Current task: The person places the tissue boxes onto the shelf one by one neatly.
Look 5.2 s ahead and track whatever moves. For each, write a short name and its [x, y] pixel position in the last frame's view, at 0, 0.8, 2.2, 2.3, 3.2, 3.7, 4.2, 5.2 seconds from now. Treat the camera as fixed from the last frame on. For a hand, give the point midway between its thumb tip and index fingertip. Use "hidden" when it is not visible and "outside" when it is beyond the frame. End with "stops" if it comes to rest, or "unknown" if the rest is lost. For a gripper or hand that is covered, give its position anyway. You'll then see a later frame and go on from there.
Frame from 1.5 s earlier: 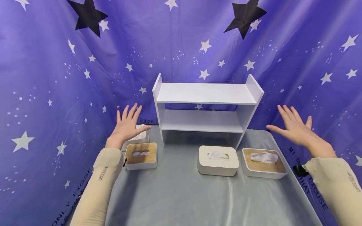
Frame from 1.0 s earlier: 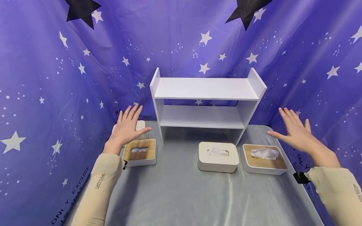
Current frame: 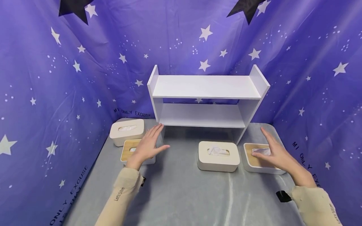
cream tissue box: [218, 155] [218, 155] [218, 155] [218, 155] [218, 155] [219, 155] [218, 153] [212, 146]
left hand: [168, 135] [187, 144] [204, 157] [204, 158] [204, 157] [204, 157] [203, 155] [196, 148]
right hand: [261, 140] [247, 150] [240, 160] [240, 160] [240, 161] [240, 161] [239, 159] [235, 152]

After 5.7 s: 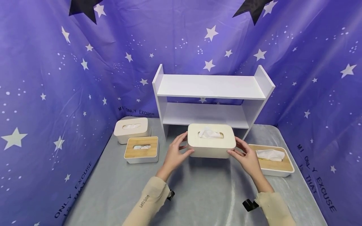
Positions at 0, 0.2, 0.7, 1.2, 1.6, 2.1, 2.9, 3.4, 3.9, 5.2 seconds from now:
cream tissue box: [212, 139] [210, 136] [207, 131] [205, 126] [205, 124] [203, 122] [199, 117] [195, 111] [192, 110] [190, 109]
left hand: [194, 141] [192, 138] [190, 132] [188, 127] [187, 125] [186, 122] [182, 117] [179, 112] [176, 108] [174, 108]
right hand: [235, 144] [234, 140] [231, 134] [229, 130] [228, 127] [226, 124] [221, 119] [218, 113] [212, 110] [209, 109]

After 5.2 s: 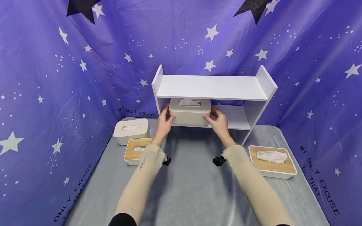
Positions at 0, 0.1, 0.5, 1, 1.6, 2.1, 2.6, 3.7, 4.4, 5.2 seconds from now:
left hand: [174, 110] [174, 110] [174, 109] [174, 109] [174, 110] [174, 111] [173, 113] [172, 116] [170, 118] [169, 121]
right hand: [210, 110] [209, 110] [210, 111] [210, 111] [210, 111] [212, 111] [212, 113] [213, 118] [213, 121] [211, 126]

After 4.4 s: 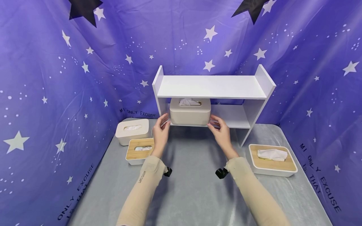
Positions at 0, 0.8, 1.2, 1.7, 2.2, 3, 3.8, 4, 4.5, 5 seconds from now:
left hand: [170, 118] [170, 121] [169, 123] [166, 125] [163, 127] [160, 131] [157, 135] [156, 135] [151, 138] [148, 140]
right hand: [212, 121] [211, 125] [211, 128] [209, 130] [208, 133] [206, 136] [205, 139] [204, 139] [203, 142] [201, 144]

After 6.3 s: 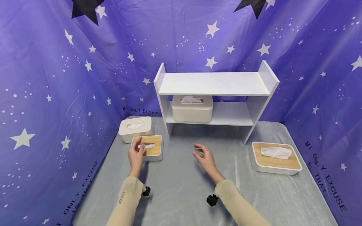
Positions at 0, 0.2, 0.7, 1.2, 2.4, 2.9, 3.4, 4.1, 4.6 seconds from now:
left hand: [144, 141] [142, 142] [137, 144] [132, 147] [132, 155] [135, 156] stops
right hand: [196, 149] [195, 150] [193, 151] [190, 151] [175, 154] [170, 155] [167, 156] [162, 154] [164, 154]

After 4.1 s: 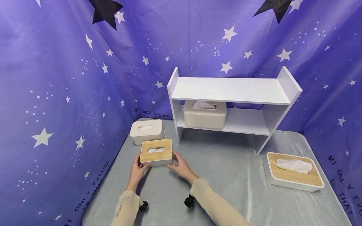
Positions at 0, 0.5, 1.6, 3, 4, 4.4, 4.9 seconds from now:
white tissue box with wooden lid: [157, 153] [158, 152] [175, 153] [204, 151] [226, 145] [236, 141] [247, 136]
left hand: [146, 159] [147, 159] [163, 158] [190, 156] [209, 149] [217, 144] [228, 138]
right hand: [172, 158] [174, 158] [192, 159] [226, 161] [252, 156] [264, 154] [275, 149]

